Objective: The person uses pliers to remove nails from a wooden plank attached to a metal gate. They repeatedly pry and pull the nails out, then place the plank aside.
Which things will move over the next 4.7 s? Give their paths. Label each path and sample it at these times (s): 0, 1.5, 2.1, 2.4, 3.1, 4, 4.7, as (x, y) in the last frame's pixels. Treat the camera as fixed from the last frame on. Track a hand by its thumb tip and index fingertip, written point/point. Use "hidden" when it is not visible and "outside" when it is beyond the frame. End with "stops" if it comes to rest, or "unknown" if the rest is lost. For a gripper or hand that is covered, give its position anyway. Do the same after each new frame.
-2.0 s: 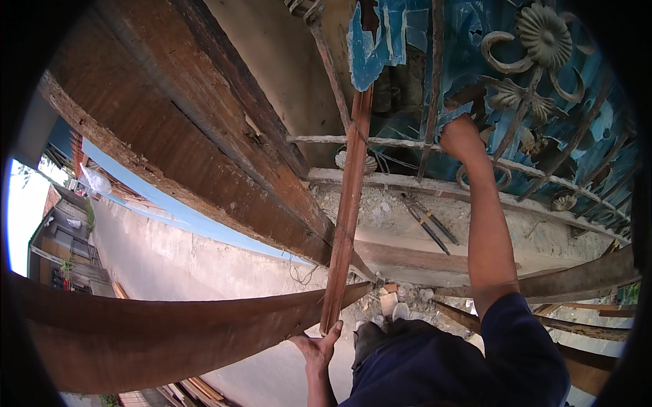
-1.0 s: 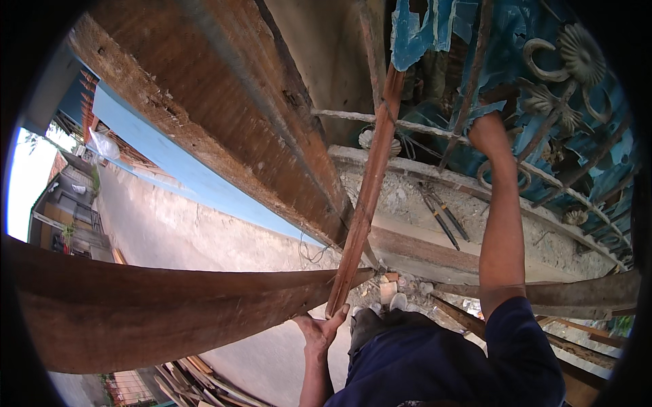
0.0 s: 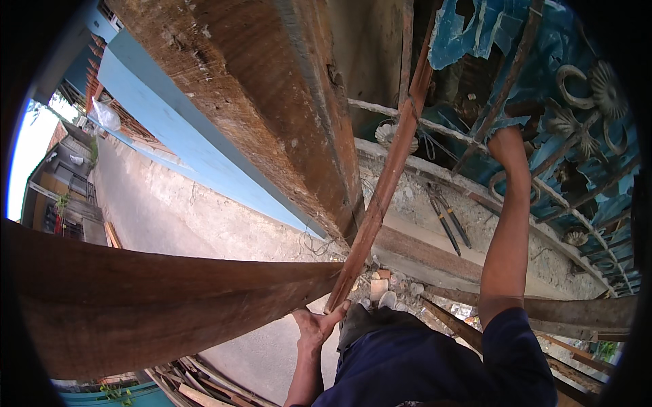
narrow reddish wooden plank: (386, 188) (377, 193) (374, 191) (375, 190) (395, 171) (401, 153) (398, 155)
left hand: (347, 303)/(309, 282) (343, 304)/(286, 284) (342, 299)/(287, 280) (343, 296)/(290, 279) (353, 295)/(296, 269) stops
right hand: (491, 128)/(488, 118) (494, 128)/(490, 120) (491, 138)/(491, 136) (490, 137)/(492, 139) (493, 135)/(496, 137) stops

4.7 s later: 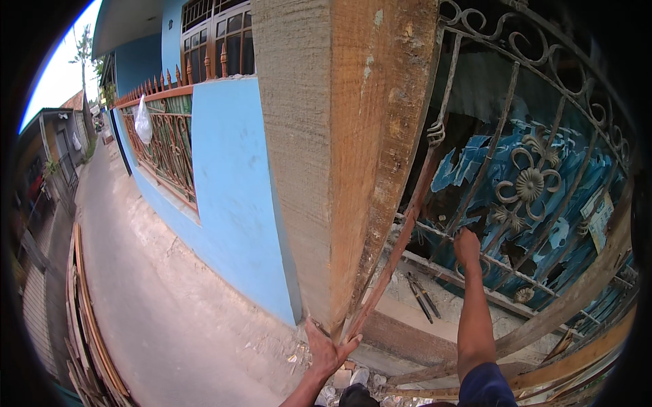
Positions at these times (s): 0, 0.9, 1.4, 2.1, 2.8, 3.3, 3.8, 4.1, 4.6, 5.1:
narrow reddish wooden plank: (401, 240) (403, 238) (402, 241) (399, 245) (398, 247) (398, 247) (399, 248) (398, 250) (397, 250) (391, 260)
right hand: (459, 234)/(459, 234) (459, 235)/(459, 234) (458, 234)/(460, 234) (458, 234)/(459, 234) (458, 233)/(459, 234) (458, 233)/(459, 234) (459, 233)/(460, 234) (459, 233)/(460, 233) (459, 234)/(461, 232) (405, 250)/(408, 249)

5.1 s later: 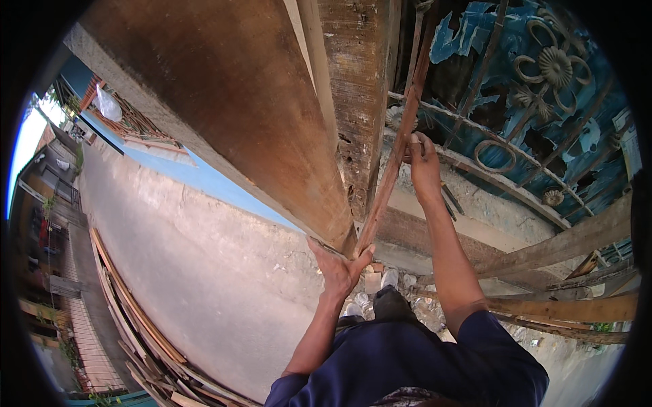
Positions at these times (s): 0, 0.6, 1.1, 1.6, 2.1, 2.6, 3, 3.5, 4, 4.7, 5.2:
right hand: (413, 137)/(417, 135) (390, 130)/(391, 133) (389, 132)/(388, 136) (391, 132)/(389, 136) (389, 137)/(389, 136) (390, 137)/(389, 137) (392, 136)/(393, 136) (393, 136)/(395, 137) (394, 135)/(395, 136) (393, 138)/(394, 139) (395, 138)/(392, 140)

